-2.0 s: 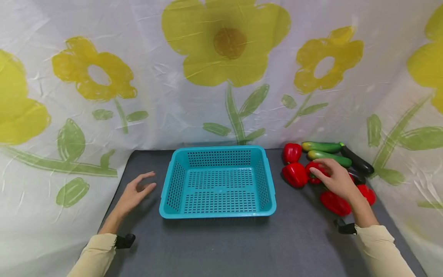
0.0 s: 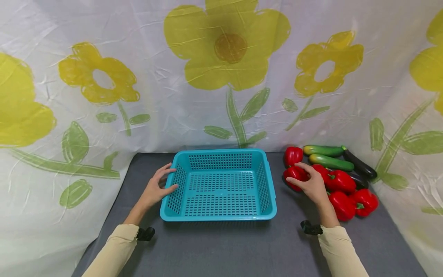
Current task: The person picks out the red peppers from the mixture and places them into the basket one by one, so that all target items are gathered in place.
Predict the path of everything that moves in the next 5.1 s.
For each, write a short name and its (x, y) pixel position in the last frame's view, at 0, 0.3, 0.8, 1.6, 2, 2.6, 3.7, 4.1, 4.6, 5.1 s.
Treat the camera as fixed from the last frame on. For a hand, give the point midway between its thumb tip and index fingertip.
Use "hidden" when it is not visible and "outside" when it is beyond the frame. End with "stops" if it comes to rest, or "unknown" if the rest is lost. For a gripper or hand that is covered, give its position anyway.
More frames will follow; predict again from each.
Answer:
red bell pepper: (296, 178) (295, 178) (294, 178) (291, 178) (290, 177) (290, 178) (287, 180) (288, 175) (291, 170) (281, 166)
right hand: (283, 170) (283, 170) (282, 172) (282, 171) (282, 170) (282, 170) (278, 173) (280, 168) (284, 163) (276, 159)

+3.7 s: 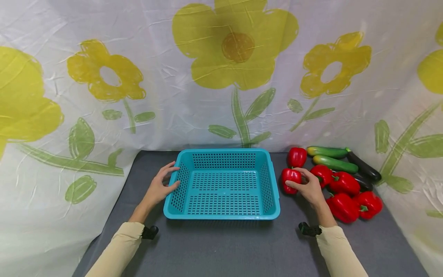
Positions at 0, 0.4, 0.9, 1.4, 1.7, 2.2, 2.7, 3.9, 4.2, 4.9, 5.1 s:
red bell pepper: (291, 181) (292, 175) (295, 170) (285, 166) (276, 163) (261, 158) (250, 157) (217, 164) (213, 169) (205, 175) (203, 176)
right hand: (281, 173) (284, 169) (288, 164) (280, 160) (271, 156) (256, 153) (244, 150) (211, 158) (207, 162) (199, 168) (197, 169)

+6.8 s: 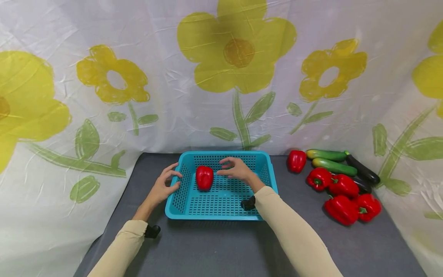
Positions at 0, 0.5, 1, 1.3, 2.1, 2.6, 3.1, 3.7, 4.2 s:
right hand: (212, 167) (220, 162) (231, 160) (242, 162) (280, 161) (290, 157) (290, 153) (284, 151) (283, 151)

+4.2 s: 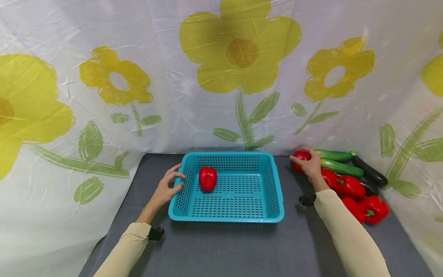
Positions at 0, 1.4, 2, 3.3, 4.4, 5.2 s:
red bell pepper: (300, 161) (299, 159) (302, 158) (293, 160) (265, 161) (249, 163)
right hand: (287, 152) (288, 150) (293, 150) (285, 153) (259, 152) (243, 154)

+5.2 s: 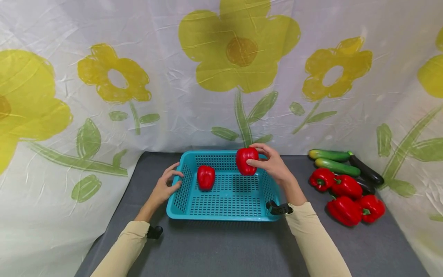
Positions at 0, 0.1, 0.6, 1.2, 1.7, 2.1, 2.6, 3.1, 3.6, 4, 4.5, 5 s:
red bell pepper: (247, 162) (245, 162) (239, 162) (230, 164) (225, 167) (225, 172) (226, 176) stops
right hand: (242, 153) (239, 154) (232, 154) (223, 156) (219, 160) (218, 165) (218, 168) (217, 170) (220, 169) (225, 166) (235, 160) (245, 160)

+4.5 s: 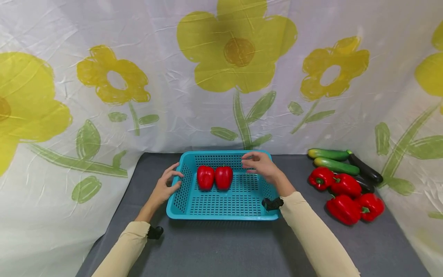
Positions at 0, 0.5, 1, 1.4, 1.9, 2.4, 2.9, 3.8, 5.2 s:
right hand: (235, 160) (244, 159) (258, 164) (273, 167) (293, 171) (313, 176) (329, 183) (333, 196) (328, 198)

